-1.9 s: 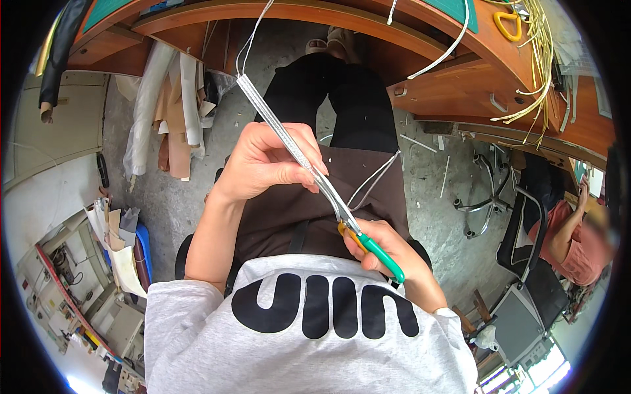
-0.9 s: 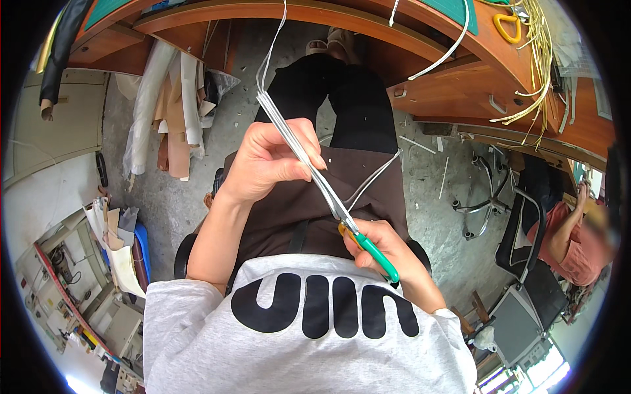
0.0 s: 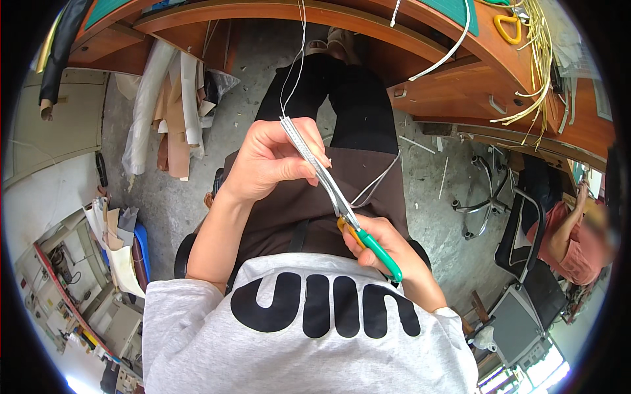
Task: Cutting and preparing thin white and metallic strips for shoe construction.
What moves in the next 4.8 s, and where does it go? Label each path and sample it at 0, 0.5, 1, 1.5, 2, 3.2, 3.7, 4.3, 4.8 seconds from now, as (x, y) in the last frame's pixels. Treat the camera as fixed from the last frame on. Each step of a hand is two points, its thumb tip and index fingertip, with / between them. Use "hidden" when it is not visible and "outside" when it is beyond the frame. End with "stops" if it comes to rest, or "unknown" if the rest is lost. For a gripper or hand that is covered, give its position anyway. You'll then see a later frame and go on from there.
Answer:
green and yellow scissors: (354, 226) (356, 225) (354, 225) (354, 226) (350, 219) (404, 170) (356, 200) (384, 150) hidden
long silver-white strips: (314, 163) (317, 167) (321, 172) (326, 176) (320, 150) (304, 180) (270, 178) (345, 162) (356, 37)
left hand: (313, 177)/(321, 162) (309, 164)/(314, 155) (318, 177)/(319, 168) (325, 183)/(326, 174) (296, 128)/(306, 137) (288, 168)/(308, 158) (266, 182)/(276, 112) (342, 193)/(344, 124) (262, 132)/(289, 128)
right hand: (351, 266)/(359, 247) (360, 263)/(354, 243) (344, 265)/(359, 245) (340, 266)/(357, 247) (356, 259)/(343, 241) (378, 224)/(393, 208) (367, 251)/(372, 226) (332, 179)/(351, 154) unknown

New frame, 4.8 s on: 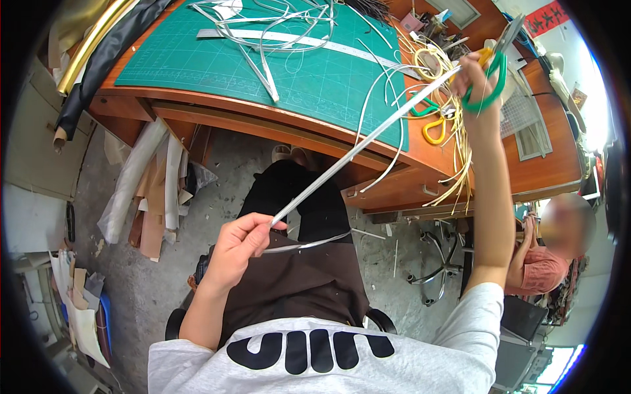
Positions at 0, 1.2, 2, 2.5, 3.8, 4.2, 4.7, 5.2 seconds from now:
green and yellow scissors: (495, 59) (372, 178) (471, 35) (411, 151) (358, 219) (375, 167) (480, 38) (440, 140)
long silver-white strips: (330, 172) (311, 161) (317, 166) (299, 185) (297, 212) (350, 218) (356, 106) (380, 64)
left hand: (268, 228)/(284, 226) (305, 166)/(314, 157) (284, 193)/(299, 194) (290, 189)/(303, 191) (303, 196)/(311, 203) (349, 219)/(352, 191) (325, 171)/(337, 171) (361, 109)/(341, 74)
right hand: (466, 61)/(466, 62) (373, 198)/(386, 198) (452, 39)/(454, 41) (410, 167)/(401, 172) (357, 247)/(374, 239) (356, 204)/(360, 193) (463, 37)/(459, 45) (422, 152)/(421, 142)

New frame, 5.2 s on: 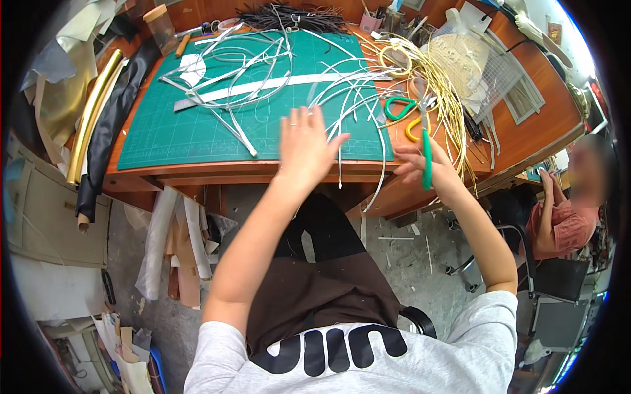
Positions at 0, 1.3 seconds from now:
green and yellow scissors: (426, 138) (406, 295)
left hand: (341, 134)/(312, 106) (251, 285)/(229, 281)
right hand: (411, 157)/(409, 145) (401, 304)/(409, 300)

